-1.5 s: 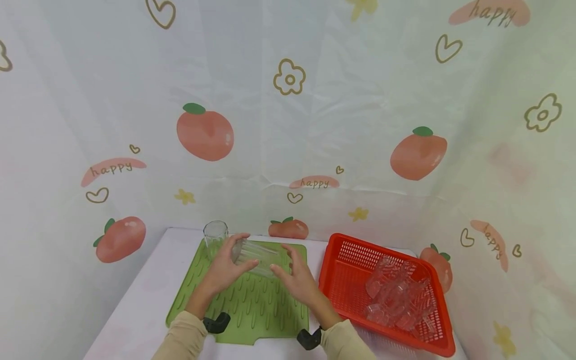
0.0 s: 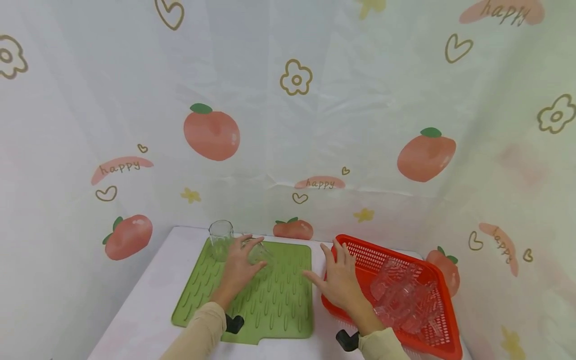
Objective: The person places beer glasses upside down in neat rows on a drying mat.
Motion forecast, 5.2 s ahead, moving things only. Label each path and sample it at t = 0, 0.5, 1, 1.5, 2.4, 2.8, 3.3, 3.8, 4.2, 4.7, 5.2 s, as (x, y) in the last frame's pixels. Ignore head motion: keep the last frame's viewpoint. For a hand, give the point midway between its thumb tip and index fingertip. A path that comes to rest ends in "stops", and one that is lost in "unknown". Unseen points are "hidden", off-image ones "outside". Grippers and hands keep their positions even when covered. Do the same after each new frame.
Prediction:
left hand: (262, 252) (263, 244) (265, 242) (266, 242) (267, 240) (265, 240) (259, 239) (247, 242) (236, 244) (217, 250) (211, 265)
right hand: (311, 259) (324, 260) (331, 260) (338, 260) (345, 259) (349, 260) (358, 258) (366, 259) (373, 263) (379, 268) (381, 273)

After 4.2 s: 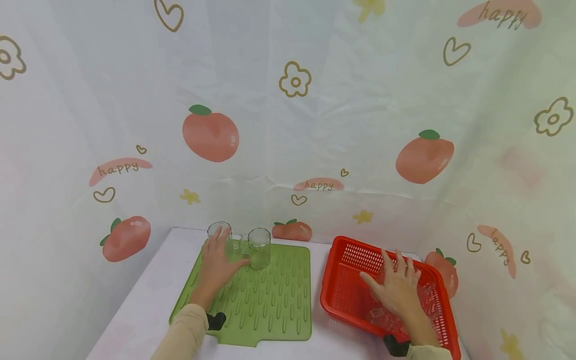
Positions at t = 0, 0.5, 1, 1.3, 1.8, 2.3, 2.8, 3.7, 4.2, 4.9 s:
tall ribbed clear beer glass: (388, 309) (388, 309) (388, 309) (388, 309) (388, 309) (388, 309) (383, 300) (379, 301) (378, 304) (371, 301)
left hand: (234, 245) (215, 252) (210, 267) (212, 275) (211, 282) unknown
right hand: (372, 264) (377, 270) (380, 275) (380, 279) (379, 283) (379, 291) (382, 296) (389, 307) (388, 305) (389, 292)

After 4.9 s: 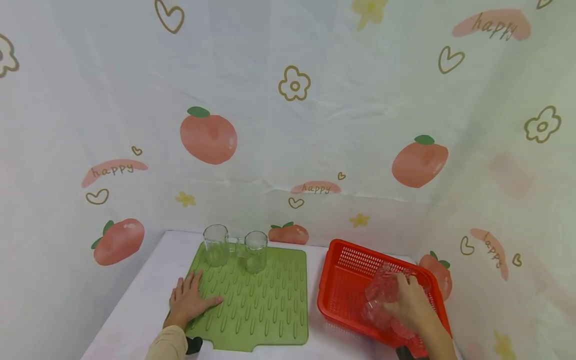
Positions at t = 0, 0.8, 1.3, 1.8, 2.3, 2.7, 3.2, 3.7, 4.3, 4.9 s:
tall ribbed clear beer glass: (383, 301) (373, 293) (369, 283) (359, 275) (346, 268) (336, 266) (322, 260) (306, 256) (291, 258) (282, 259)
right hand: (386, 295) (374, 286) (373, 280) (367, 274) (360, 267) (347, 266) (332, 261) (319, 258) (303, 259) (295, 260)

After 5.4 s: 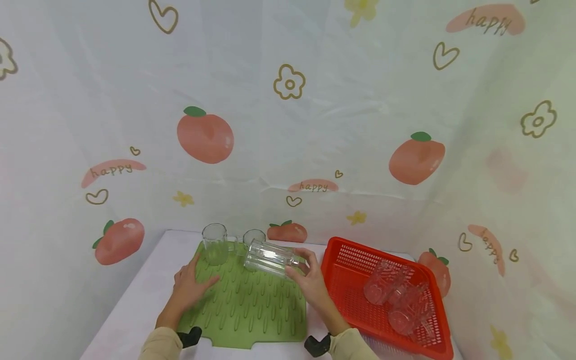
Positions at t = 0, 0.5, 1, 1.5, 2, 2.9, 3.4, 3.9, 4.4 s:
tall ribbed clear beer glass: (274, 259) (271, 260) (267, 263) stops
left hand: (203, 267) (206, 251) (221, 244) (234, 245) (238, 248) (244, 248) (247, 245) (251, 249) (261, 251)
right hand: (287, 261) (285, 261) (280, 263) (276, 267) (275, 267) (273, 270) (281, 268) (290, 268) (306, 265)

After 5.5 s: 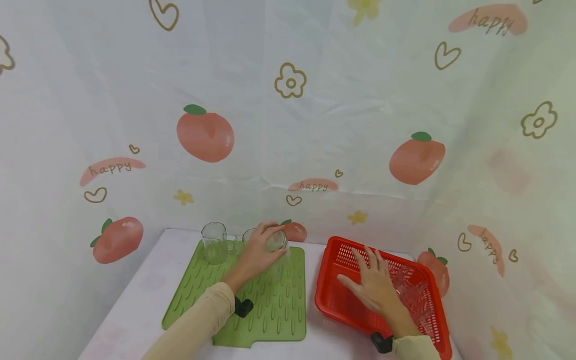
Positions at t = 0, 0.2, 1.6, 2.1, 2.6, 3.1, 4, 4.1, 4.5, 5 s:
tall ribbed clear beer glass: (277, 252) (282, 246) (290, 251) stops
left hand: (284, 240) (289, 236) (297, 245) (298, 244) (295, 243) (292, 238) (266, 242) (261, 243) (238, 248) (220, 252)
right hand: (345, 264) (348, 264) (362, 265) (365, 266) (368, 267) (369, 267) (370, 269) (370, 269) (370, 274) (375, 275)

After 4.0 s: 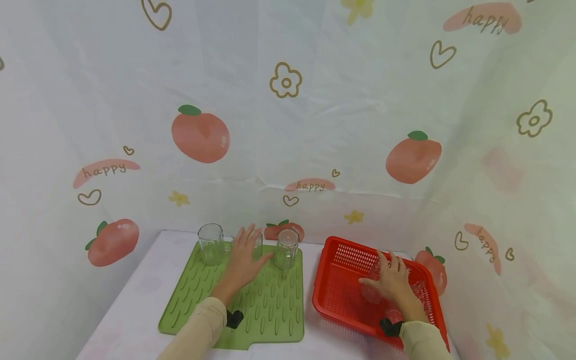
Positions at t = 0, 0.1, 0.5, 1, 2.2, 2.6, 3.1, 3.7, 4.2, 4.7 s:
clear glass beer mug: (374, 283) (374, 283) (374, 283) (374, 283) (373, 283) (373, 283) (371, 283) (368, 282) (365, 280) (360, 274)
left hand: (262, 243) (257, 244) (234, 249) (216, 254) (197, 279) (201, 282) (203, 284) unknown

